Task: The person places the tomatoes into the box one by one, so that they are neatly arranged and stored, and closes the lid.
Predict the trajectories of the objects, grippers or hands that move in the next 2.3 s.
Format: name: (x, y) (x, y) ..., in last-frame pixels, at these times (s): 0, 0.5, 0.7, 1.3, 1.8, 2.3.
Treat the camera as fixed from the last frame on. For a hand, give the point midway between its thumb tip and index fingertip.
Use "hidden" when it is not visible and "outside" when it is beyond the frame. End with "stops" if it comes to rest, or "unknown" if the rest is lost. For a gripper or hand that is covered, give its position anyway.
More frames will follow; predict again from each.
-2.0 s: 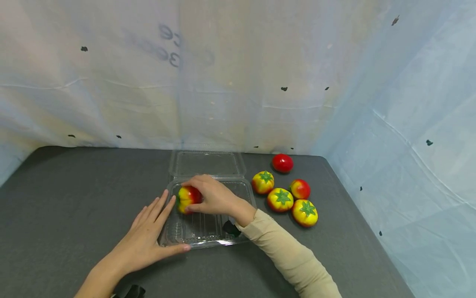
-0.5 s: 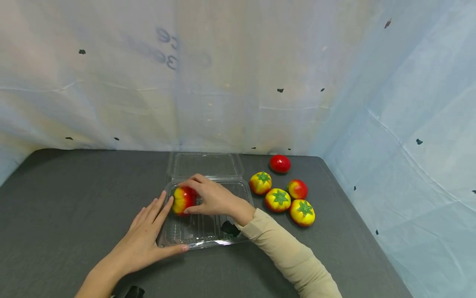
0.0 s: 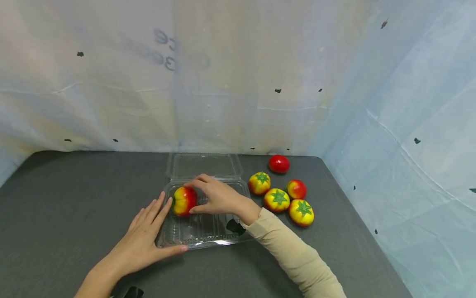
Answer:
right hand: (183, 200) (196, 192) (201, 188) (214, 184) (226, 185) (236, 187)

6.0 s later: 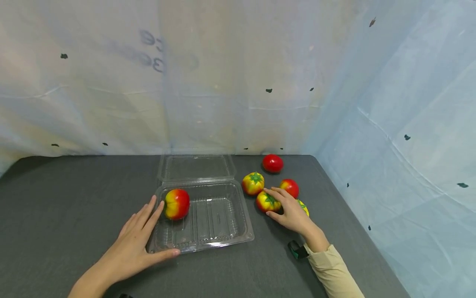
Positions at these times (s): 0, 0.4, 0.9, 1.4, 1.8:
yellow-red tomato: hidden (269, 202) (270, 198) (267, 193) (262, 187)

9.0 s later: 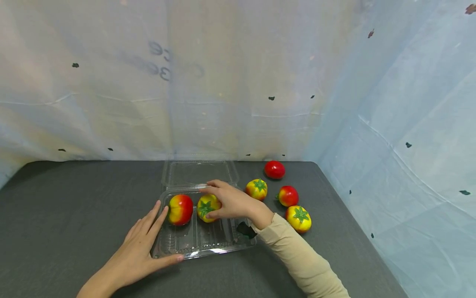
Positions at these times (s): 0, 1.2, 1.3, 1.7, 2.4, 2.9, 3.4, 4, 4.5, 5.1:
right hand: (200, 204) (235, 188) (238, 189) (245, 189) (251, 190) stops

